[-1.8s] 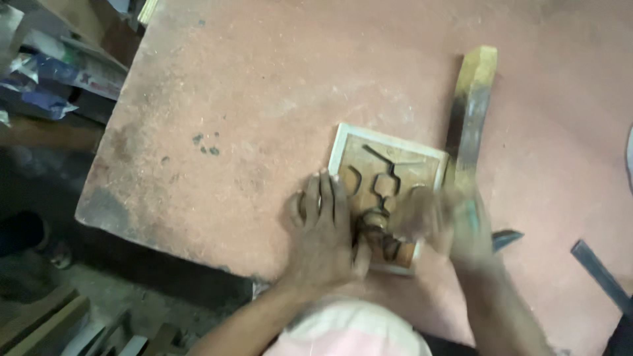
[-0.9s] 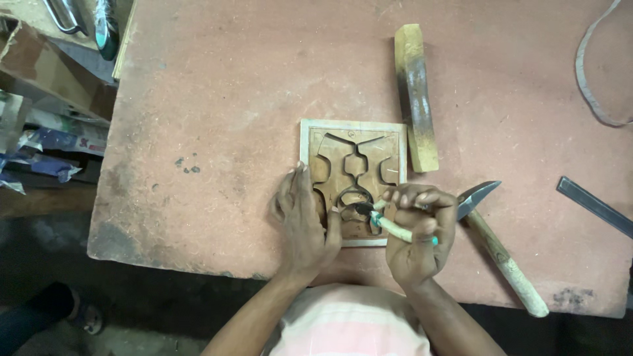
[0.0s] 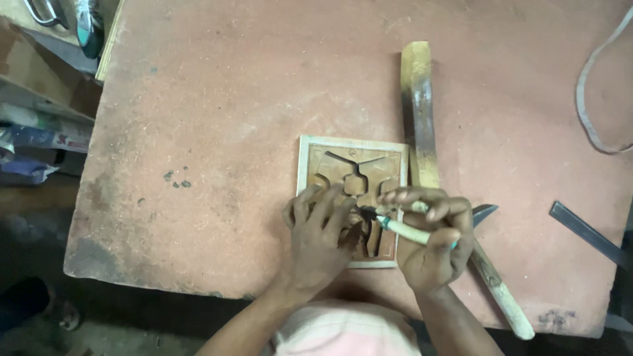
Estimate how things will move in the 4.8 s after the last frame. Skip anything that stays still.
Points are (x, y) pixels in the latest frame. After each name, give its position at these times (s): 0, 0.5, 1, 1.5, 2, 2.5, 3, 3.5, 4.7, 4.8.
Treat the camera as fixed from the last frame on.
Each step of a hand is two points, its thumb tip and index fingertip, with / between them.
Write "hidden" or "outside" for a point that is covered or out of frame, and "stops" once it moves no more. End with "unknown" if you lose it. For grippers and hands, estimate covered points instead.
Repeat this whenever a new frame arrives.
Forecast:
wooden die board with curved steel blades: (351, 201) (354, 202) (355, 204) (354, 199) (350, 201) (351, 204) (352, 202) (350, 199) (324, 227) (324, 227)
pliers with cream and teal handles: (394, 220) (383, 219) (381, 218) (378, 222) (399, 169) (397, 214) (379, 242) (412, 168) (455, 251) (454, 249)
left hand: (354, 230)/(353, 199) (357, 231)/(352, 211) (360, 233)/(352, 214) (356, 231)/(342, 198) (343, 234)/(305, 178) (328, 223)/(297, 176) (327, 217)/(297, 174) (325, 275)/(317, 247) (295, 178)/(298, 167) (299, 181)/(304, 168)
right hand: (455, 234)/(431, 218) (440, 249)/(417, 228) (439, 242)/(416, 223) (418, 237)/(394, 219) (443, 133)/(426, 139) (460, 229)/(439, 199) (382, 231)/(400, 236) (401, 173)/(406, 146) (489, 238)/(494, 233) (496, 233)/(499, 233)

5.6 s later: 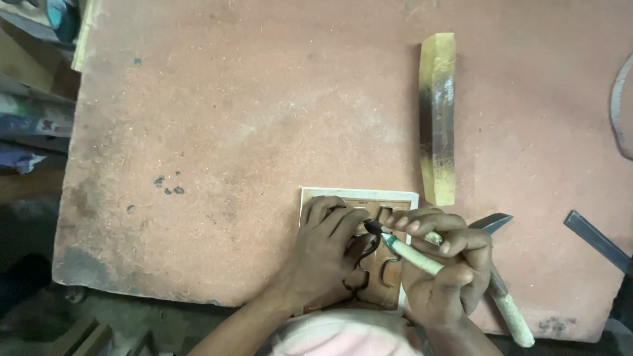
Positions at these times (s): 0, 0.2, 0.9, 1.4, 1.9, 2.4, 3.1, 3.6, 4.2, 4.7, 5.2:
pliers with cream and teal handles: (403, 246) (396, 242) (393, 243) (382, 247) (412, 223) (392, 275) (402, 263) (398, 267) (397, 265) (394, 267) (413, 285)
left hand: (364, 251)/(366, 213) (363, 259)/(363, 223) (368, 237)/(365, 217) (355, 251)/(345, 192) (355, 240)/(351, 194) (350, 240)/(361, 206) (362, 256)/(363, 230) (366, 255)/(362, 234) (365, 253)/(362, 232) (365, 254)/(362, 234) (361, 263)/(331, 202)
right hand: (466, 277)/(438, 250) (456, 273)/(430, 249) (451, 265)/(433, 233) (391, 316)/(396, 286) (488, 222)/(460, 203) (386, 262)/(404, 253) (460, 291)/(432, 261) (453, 290)/(430, 262) (450, 287)/(429, 247) (436, 277)/(417, 253) (389, 311)/(405, 302)

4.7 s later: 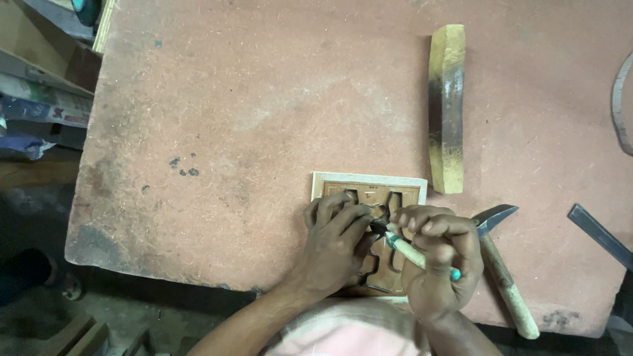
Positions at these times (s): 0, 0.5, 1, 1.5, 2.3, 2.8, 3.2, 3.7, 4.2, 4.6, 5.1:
pliers with cream and teal handles: (405, 246) (425, 261) (429, 225) (409, 245) (488, 269) (479, 283) (477, 281) (455, 242) (418, 246) (382, 263) (382, 240)
left hand: (373, 241)/(370, 221) (369, 249)/(342, 184) (372, 243)/(367, 197) (369, 236)/(378, 216) (330, 220)/(328, 195) (303, 235)/(303, 218) (358, 212)/(362, 172) (350, 225)/(345, 184) (367, 230)/(369, 209) (372, 244)/(361, 215) (349, 239)/(340, 212)
right hand: (448, 253)/(427, 234) (402, 285)/(417, 279) (472, 218)/(479, 204) (425, 262)/(433, 238) (514, 283)/(550, 279) (491, 273)/(506, 282) (478, 273)/(504, 270) (507, 251)/(467, 230) (449, 272)/(403, 226) (384, 310)/(353, 263) (339, 330)/(332, 276)

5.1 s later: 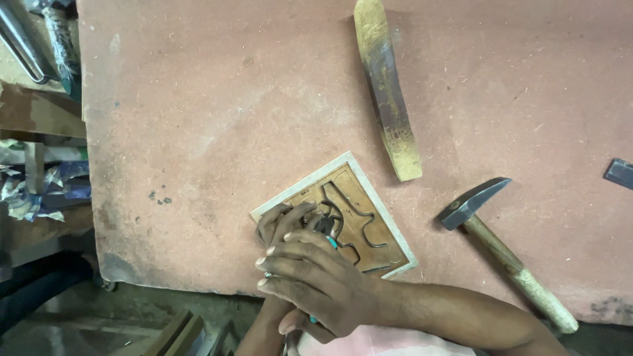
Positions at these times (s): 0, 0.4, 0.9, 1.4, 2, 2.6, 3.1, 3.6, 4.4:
wooden die board with curved steel blades: (334, 234) (334, 234) (335, 234) (336, 228) (339, 248) (343, 238) (346, 236) (339, 242) (338, 229)
pliers with cream and teal handles: (324, 239) (326, 237) (322, 237) (312, 282) (410, 222) (402, 222) (391, 232) (499, 188) (490, 27)
hammer with wooden handle: (508, 260) (508, 260) (508, 260) (508, 260) (508, 260) (508, 260) (508, 260) (508, 260) (527, 173)
left hand: (319, 238)/(311, 211) (314, 233)/(308, 210) (314, 225)/(288, 195) (325, 222)/(309, 197) (329, 273)/(294, 227) (337, 298)/(318, 252) (337, 311)/(321, 255) (332, 306)/(325, 274) (388, 280)/(382, 247)
right hand: (277, 331)/(263, 281) (273, 324)/(257, 269) (281, 299)/(258, 284) (288, 282)/(262, 262) (501, 238)/(470, 216) (486, 243)/(464, 225) (470, 236)/(440, 232) (467, 166)/(464, 165) (508, 155)/(519, 148)

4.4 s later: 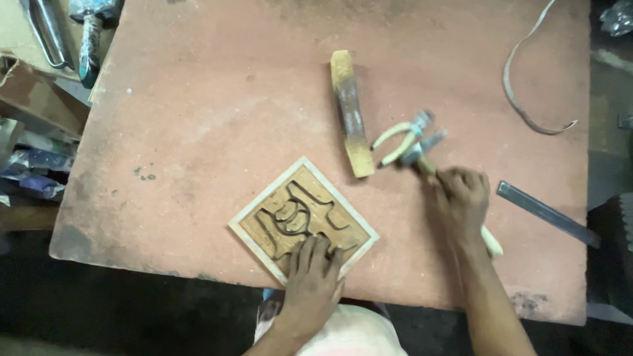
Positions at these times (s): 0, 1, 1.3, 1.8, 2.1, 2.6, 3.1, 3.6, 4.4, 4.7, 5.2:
wooden die board with curved steel blades: (303, 227) (411, 244) (431, 251) (431, 251) (431, 251) (431, 251) (431, 251) (431, 251) (431, 251) (424, 247) (440, 252)
hammer with wooden handle: (447, 190) (464, 131) (464, 131) (464, 131) (464, 131) (464, 131) (468, 122) (497, 150) (537, 173) stops
long flat steel strip: (548, 214) (548, 214) (548, 214) (548, 214) (548, 214) (538, 202) (561, 159) stops
left hand: (343, 284)/(339, 250) (464, 289)/(452, 246) (391, 346)/(397, 299) (408, 302)/(392, 286) (478, 315)/(466, 297) (542, 222)/(500, 196) (470, 144)/(447, 123) (509, 176)/(492, 165) (451, 309)/(431, 293) (432, 298)/(420, 260) (481, 267)/(467, 246)
right hand: (435, 182)/(442, 176) outside (480, 353)/(464, 352) (528, 355)/(520, 352) (601, 353)/(598, 351) outside outside outside (590, 288)/(579, 272) (605, 283)/(605, 274) outside

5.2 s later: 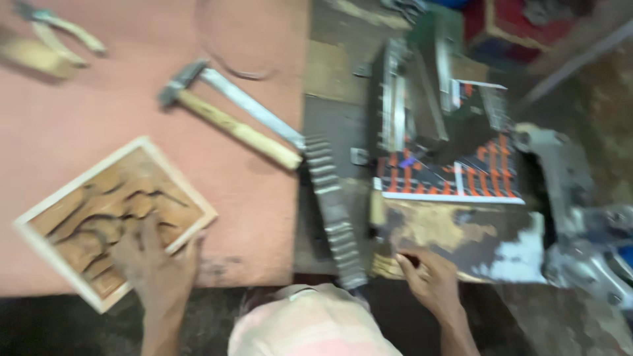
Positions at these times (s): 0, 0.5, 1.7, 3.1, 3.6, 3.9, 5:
wooden die board with curved steel blades: (117, 222) (139, 208) (139, 208) (139, 208) (139, 208) (139, 208) (138, 216)
small dark steel piece: hidden (435, 187) (386, 113) (376, 103) (245, 218) (179, 263) hidden
long metal cutter lever: (574, 64) (574, 64) (602, 25) (579, 143) (567, 53) hidden hidden
small dark pen: (465, 215) (465, 215) (465, 215) hidden hidden hidden (275, 224)
left hand: (200, 236)/(154, 212) (385, 250)/(384, 222) (391, 102)/(395, 102) (401, 100)/(402, 97) (259, 222)/(254, 214) (183, 268)/(177, 258) (95, 270)/(91, 258)
right hand: (399, 258)/(402, 250) (433, 188)/(437, 182) outside outside (466, 184)/(484, 187) (484, 209)/(491, 210) (271, 219)/(262, 224)

